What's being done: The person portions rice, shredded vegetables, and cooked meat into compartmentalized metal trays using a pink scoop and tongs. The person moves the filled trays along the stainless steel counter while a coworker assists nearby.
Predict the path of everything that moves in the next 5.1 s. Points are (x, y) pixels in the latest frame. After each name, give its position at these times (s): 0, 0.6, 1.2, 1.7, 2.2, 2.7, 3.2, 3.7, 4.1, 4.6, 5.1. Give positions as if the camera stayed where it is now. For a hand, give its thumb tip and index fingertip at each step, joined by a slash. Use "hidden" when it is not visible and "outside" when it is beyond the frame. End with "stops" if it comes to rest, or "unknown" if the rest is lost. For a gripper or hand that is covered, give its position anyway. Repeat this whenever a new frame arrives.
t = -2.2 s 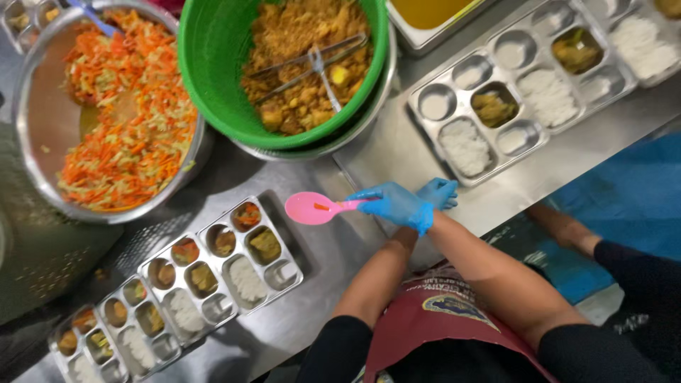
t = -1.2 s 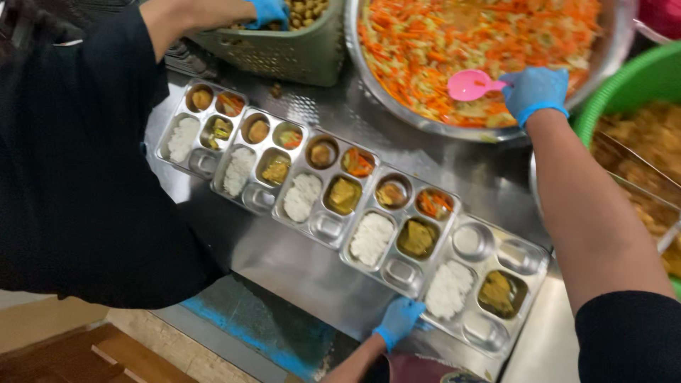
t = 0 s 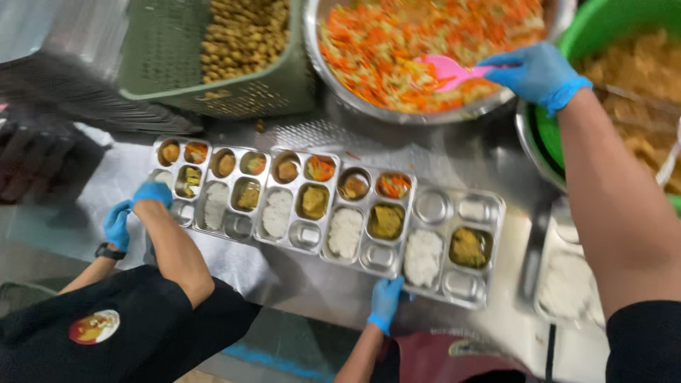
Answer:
pink plastic scoop: (452, 72) (488, 198) (467, 195) (480, 104) (418, 93) (441, 72) (487, 78) (626, 257) (598, 248) (614, 249) (539, 202)
metal compartment tray with food: (453, 245) (439, 233) (424, 233) (442, 250) stops
metal compartment tray with food: (569, 264) (569, 264) (569, 264) (551, 268) (535, 267) (541, 269) (541, 269) (543, 270) (534, 275) (531, 275) (537, 280)
left hand: (403, 274)/(405, 285) (400, 269)/(410, 279) (397, 269)/(410, 278) (486, 308)/(492, 322) (447, 260)/(467, 284) (484, 315)/(497, 325) (467, 322)/(474, 329) (489, 297)/(504, 314) (473, 302)/(485, 310) (472, 301)/(486, 308) (484, 305)/(503, 316)
right hand: (484, 76)/(485, 62) (513, 200)/(516, 201) (500, 210)/(487, 195) (507, 123)/(501, 115) (438, 93)/(430, 88) (460, 71)/(462, 61) (513, 81)/(512, 64) (653, 265)/(650, 246) (601, 242)/(610, 257) (631, 260)/(625, 250) (569, 221)/(561, 197)

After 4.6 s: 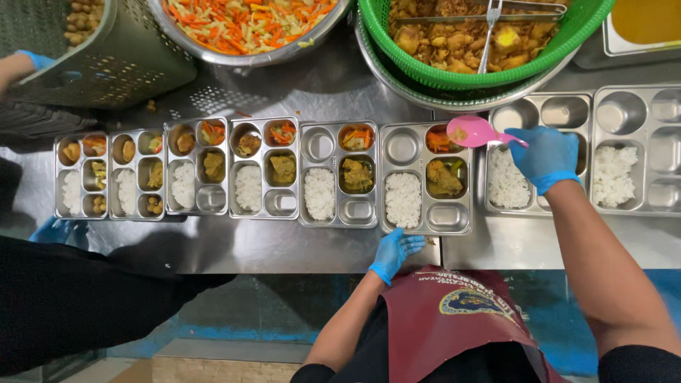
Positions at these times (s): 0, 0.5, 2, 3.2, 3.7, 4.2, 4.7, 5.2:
pink plastic scoop: (479, 132) (385, 98) outside stops
metal fork: (488, 35) (488, 35) (490, 14) hidden (422, 123) (347, 159) outside outside
piece of fried meat: hidden hidden hidden hidden (391, 116) (325, 151) stops
left hand: (401, 224)/(417, 228) (410, 224)/(430, 229) (383, 236)/(400, 242) (392, 229)/(408, 240) (373, 217)/(373, 208) (330, 169)/(335, 151) (370, 205)/(373, 190) (387, 208)/(389, 193)
right hand: (512, 143)/(507, 136) (432, 115)/(424, 96) (499, 29)/(505, 30) outside (445, 136)/(432, 123) (358, 166)/(346, 159) outside outside

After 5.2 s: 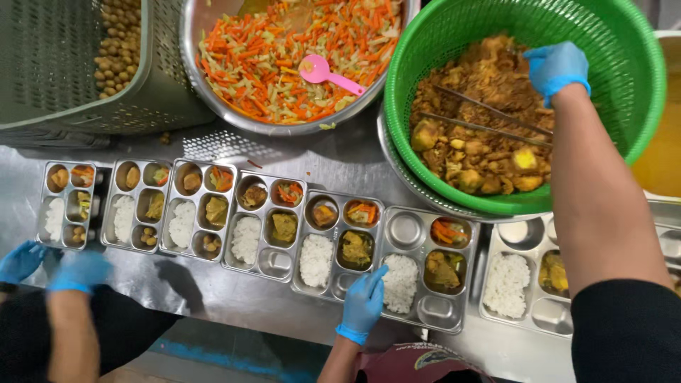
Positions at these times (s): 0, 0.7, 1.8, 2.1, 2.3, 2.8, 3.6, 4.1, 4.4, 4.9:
metal fork: (550, 84) (543, 72) (437, 223) (421, 237) (433, 248) (599, 105) (583, 75) (623, 122) (644, 220) (530, 237)
piece of fried meat: hidden (516, 51) (411, 216) (408, 224) (406, 224) stops
piece of fried meat: hidden hidden hidden hidden hidden (567, 107) (545, 63) (588, 99) (607, 199) (512, 222)
left hand: (381, 282)/(385, 267) (411, 291)/(417, 276) (388, 252)/(389, 234) (395, 242)/(404, 224) (396, 249)/(402, 228) (433, 284)/(435, 259) (428, 274)/(430, 248) (459, 292)/(465, 270) (500, 286)/(510, 266) (493, 237)/(515, 219)
right hand: (536, 59)/(525, 55) (559, 84)/(549, 72) (453, 234)/(444, 221) (443, 256)/(430, 240) (455, 270)/(444, 253) (619, 124)/(617, 118) (596, 80)/(599, 73) (655, 140)/(644, 132) (677, 237)/(663, 223) (552, 249)/(544, 241)

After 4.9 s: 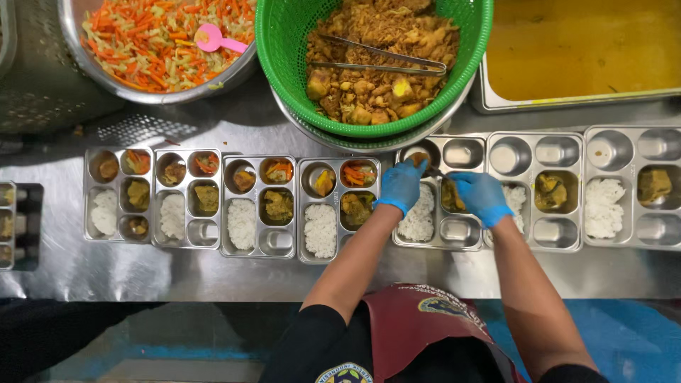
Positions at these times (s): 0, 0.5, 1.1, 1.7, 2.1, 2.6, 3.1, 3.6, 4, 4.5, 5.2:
metal fork: (442, 174) (497, 173) (473, 71) (355, 52) (389, 56) (427, 92) (468, 167) (422, 187) (468, 193) (420, 101) (487, 118)
metal compartment tray with food: (438, 193) (430, 203) (382, 204) (340, 201) stops
piece of fried meat: (419, 161) (400, 174) (361, 172) (322, 172) stops
piece of fried meat: hidden hidden hidden hidden (412, 94) (410, 96) (441, 156) (402, 171) (402, 176) (397, 163) (397, 163)
piece of fried meat: hidden hidden hidden hidden hidden hidden hidden hidden hidden (405, 110) (439, 107)
left hand: (411, 180)/(427, 160) (408, 192)/(410, 189) (360, 193)/(365, 187) (325, 217)/(327, 200) (335, 228)/(337, 209) (352, 217)/(353, 200) (375, 218)/(376, 203) (399, 186)/(412, 172) (406, 198)/(418, 182) (385, 216)/(388, 200) (394, 207)/(400, 191)
right hand: (460, 181)/(455, 175) (524, 192)/(517, 182) (497, 96)/(487, 80) (368, 61)/(361, 61) (407, 55)/(398, 55) (439, 94)/(433, 93) (487, 172)/(477, 168) (434, 193)/(429, 186) (506, 212)/(496, 202) (447, 107)/(442, 100) (515, 130)/(510, 120)

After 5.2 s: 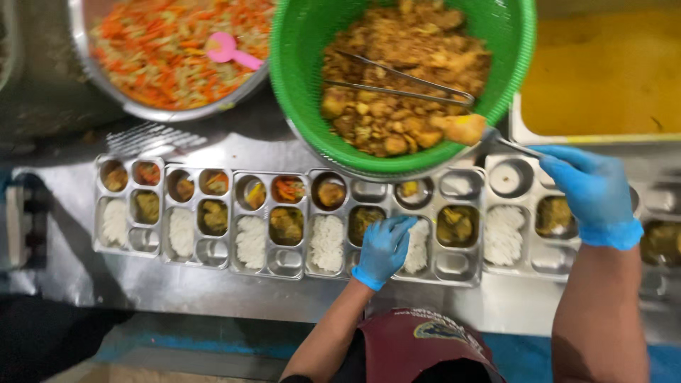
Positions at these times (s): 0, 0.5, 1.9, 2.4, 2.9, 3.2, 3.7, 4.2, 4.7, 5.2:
metal fork: (515, 146) (528, 211) (435, 97) (431, 91) (432, 86) (498, 102) (625, 232) (530, 182) (409, 118) (395, 75)
piece of fried meat: (462, 129) (506, 182) stops
piece of fried meat: hidden hidden hidden (395, 97) (388, 86) (443, 86) (615, 199) (608, 200) stops
left hand: (406, 233)/(414, 218) (491, 205)/(511, 187) (398, 252)/(400, 231) (374, 261)/(375, 241) (370, 248)/(370, 230) (425, 250)/(430, 232) (561, 227)/(592, 207) (548, 250)/(570, 225) (411, 262)/(410, 239) (398, 251)/(394, 230)
right hand: (546, 163)/(541, 150) (531, 231)/(534, 216) (448, 103)/(449, 97) (446, 92)/(455, 88) (463, 89)/(457, 90) (540, 117)/(524, 118) (630, 247)/(633, 234) (644, 293)/(647, 279) (434, 128)/(431, 122) (400, 103)/(410, 109)

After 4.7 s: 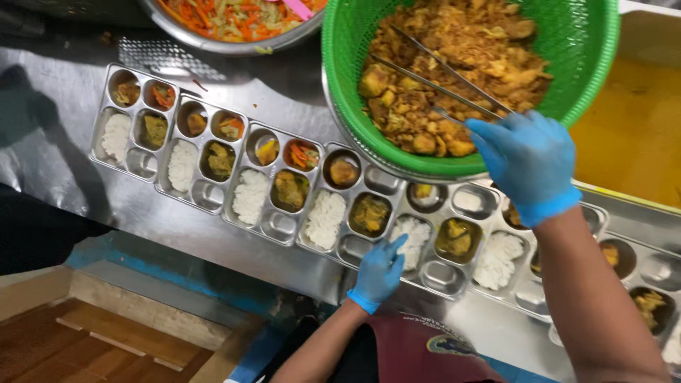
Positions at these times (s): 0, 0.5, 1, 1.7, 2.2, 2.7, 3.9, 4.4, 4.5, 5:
metal fork: (452, 118) (447, 69) (468, 80) (521, 132) (678, 294) (655, 292) hidden (489, 141) (495, 140) (489, 132)
piece of fried meat: hidden hidden (428, 79) (497, 102) outside outside hidden hidden hidden outside
piece of fried meat: hidden hidden hidden hidden hidden hidden (458, 145) (458, 145) (459, 142) (459, 103)
left hand: (403, 257)/(408, 235) (394, 243)/(396, 223) (391, 240)/(393, 219) (459, 245)/(474, 227) (616, 273)/(646, 263) (626, 266)/(669, 271) (429, 267)/(437, 247) (418, 265)/(426, 246) (417, 263)/(425, 246) (434, 256)/(447, 240)
right hand: (474, 136)/(473, 129) (443, 99)/(450, 108) (501, 81)/(500, 80) (550, 155)/(536, 158) outside/(669, 318) (642, 302)/(662, 295) (528, 140)/(534, 130) (503, 143)/(504, 141) (521, 136)/(521, 130) (519, 152)/(503, 150)

